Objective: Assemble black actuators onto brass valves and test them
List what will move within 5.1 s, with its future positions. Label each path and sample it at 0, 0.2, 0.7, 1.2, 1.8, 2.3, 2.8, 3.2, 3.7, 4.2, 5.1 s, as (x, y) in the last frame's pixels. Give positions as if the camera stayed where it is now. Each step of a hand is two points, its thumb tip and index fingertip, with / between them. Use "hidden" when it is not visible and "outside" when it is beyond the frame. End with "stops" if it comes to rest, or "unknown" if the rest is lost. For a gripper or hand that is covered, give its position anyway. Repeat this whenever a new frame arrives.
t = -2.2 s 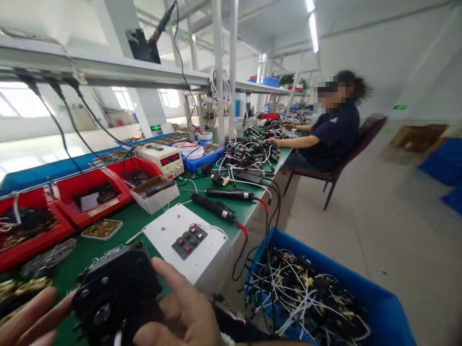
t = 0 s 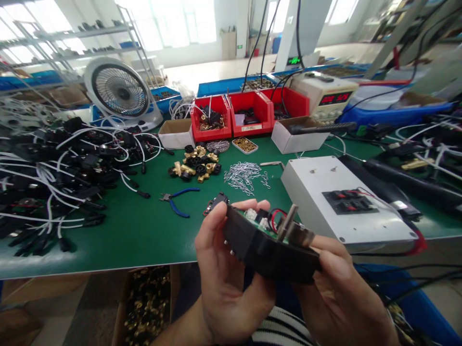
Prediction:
black actuator with white cable: (271, 245) (266, 238) (156, 192) (134, 194) stops
black actuator with white cable: (216, 203) (216, 203) (216, 203) (222, 205) (272, 233) (271, 228) (267, 230) (261, 220) (238, 206) stops
brass valve with black collar: hidden hidden hidden hidden hidden hidden hidden hidden hidden (217, 191) (279, 241)
left hand: (276, 261)/(224, 206) (282, 265)/(226, 198) (164, 200)/(153, 176) (220, 201)/(214, 196) (291, 260)/(261, 202) (249, 215)/(277, 218) (246, 222)/(259, 211) (253, 212)/(248, 201) (195, 169)/(189, 162) (220, 178)/(213, 183) (291, 256)/(277, 224)
right hand: (291, 263)/(330, 256) (283, 260)/(308, 236) (251, 264)/(239, 253) (334, 156)/(322, 161) (301, 162)/(306, 165) (309, 146)/(314, 171) (313, 149)/(314, 171) (311, 144)/(315, 167) unknown

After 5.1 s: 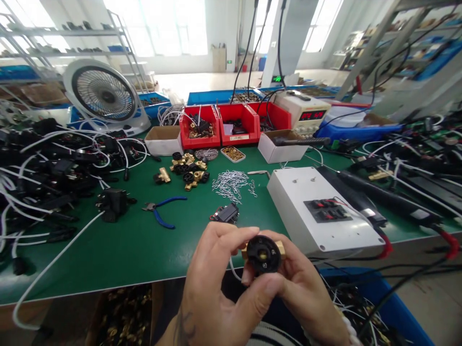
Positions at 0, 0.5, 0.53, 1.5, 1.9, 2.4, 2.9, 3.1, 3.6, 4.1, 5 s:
black actuator with white cable: (226, 214) (230, 213) (231, 213) (240, 221) (251, 213) (259, 223) (239, 217) (227, 224) (227, 225) (222, 223) (223, 231)
brass valve with black collar: (263, 254) (276, 259) (276, 261) (253, 265) (260, 245) (280, 264) (254, 246) (237, 239) (236, 243) (232, 243) (233, 248)
left hand: (274, 269)/(261, 236) (238, 217)/(223, 207) (239, 219)/(225, 208) (229, 234)/(232, 196) (265, 258)/(236, 197) (272, 269)/(245, 209) (257, 256)/(234, 213) (237, 245)/(223, 217) (235, 248)/(221, 218) (233, 249)/(217, 213) (234, 250)/(221, 217)
right hand: (261, 277)/(253, 238) (277, 280)/(269, 238) (277, 282)/(268, 239) (263, 263)/(245, 242) (269, 241)/(252, 225) (307, 209)/(266, 195) (260, 193)/(250, 195) (246, 182)/(248, 178) (226, 195)/(228, 193) (230, 188)/(225, 183) (234, 207)/(237, 204)

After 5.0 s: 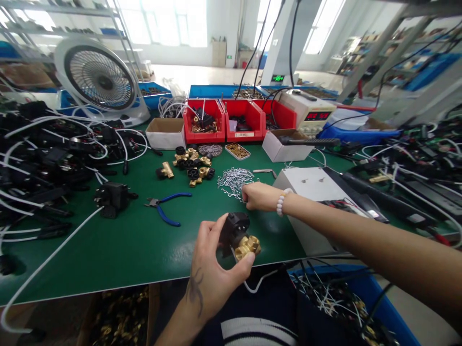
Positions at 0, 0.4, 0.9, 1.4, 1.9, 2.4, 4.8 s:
black actuator with white cable: (234, 231) (233, 228) (236, 233) (233, 239) (242, 225) (238, 226) (242, 223)
brass valve with black collar: (246, 248) (250, 252) (255, 260) (251, 263) (253, 244) (247, 249) (251, 246)
black rubber mallet: (301, 141) (301, 141) (301, 141) (301, 141) (303, 139) (321, 114) (314, 197)
small silver wire clip: hidden (241, 225) (243, 237) (241, 241) (248, 225) (241, 229) (243, 230)
left hand: (247, 250)/(231, 216) (250, 258)/(231, 214) (254, 264)/(232, 214) (249, 266)/(236, 220) (252, 242)/(236, 211) (244, 244)/(230, 214) (253, 252)/(238, 211)
right hand: (241, 205)/(243, 202) (242, 212)/(238, 215) (250, 226)/(242, 230) (247, 234)/(241, 240) (312, 146)/(317, 133) (337, 144)/(329, 152) (343, 257)/(332, 263)

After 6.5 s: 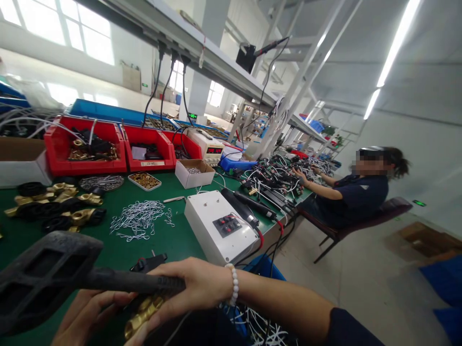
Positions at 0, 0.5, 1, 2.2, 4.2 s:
brass valve with black collar: hidden (119, 308) (106, 326) (118, 311) (163, 287)
black rubber mallet: (72, 277) (183, 221) (166, 267) (206, 220) hidden
right hand: outside/(131, 290) (200, 268)/(198, 271) (210, 274)/(231, 287) (211, 265)/(228, 281) outside/(93, 304)

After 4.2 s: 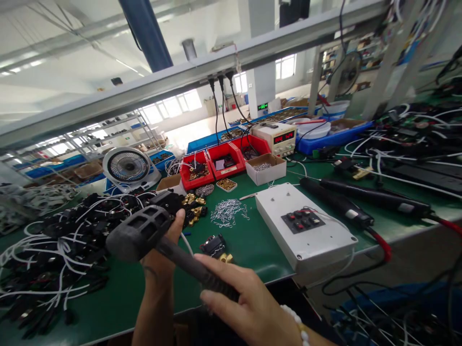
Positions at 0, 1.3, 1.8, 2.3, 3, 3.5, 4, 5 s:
black actuator with white cable: (170, 205) hidden hidden (149, 247) stops
black actuator with white cable: (213, 247) hidden hidden (216, 255) (216, 248) (223, 254) stops
brass valve with black collar: (225, 259) hidden hidden (223, 262) (192, 265) (193, 271) (194, 276) (192, 275)
black rubber mallet: (154, 242) hidden hidden (238, 229) (242, 247) (217, 233) (208, 247) (249, 245)

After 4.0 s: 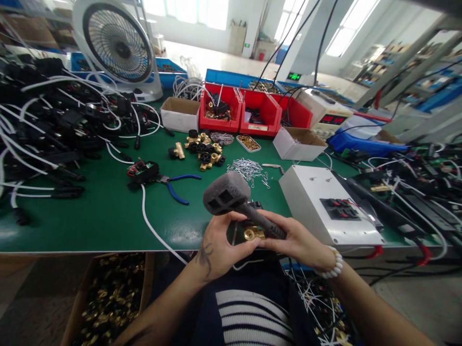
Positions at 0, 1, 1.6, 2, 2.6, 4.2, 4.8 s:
black actuator with white cable: (248, 211) (245, 209) (242, 208) (239, 208) (239, 210) (235, 210) (235, 208)
brass valve with black collar: (253, 233) (253, 231) (251, 229) (249, 230) (244, 228) stops
black rubber mallet: (235, 201) (294, 215) (356, 196) (272, 219) (223, 193) (307, 201) (336, 197)
left hand: (253, 235)/(245, 220) (254, 235)/(245, 221) (251, 232)/(240, 220) (250, 230)/(239, 219) (243, 231)/(236, 217) (243, 232)/(232, 222) (244, 231)/(231, 220)
right hand: (255, 242)/(245, 214) (331, 262)/(330, 295) (339, 251)/(331, 286) (318, 252)/(325, 283) (243, 238)/(235, 210) (301, 244)/(311, 263) (308, 239)/(311, 256)

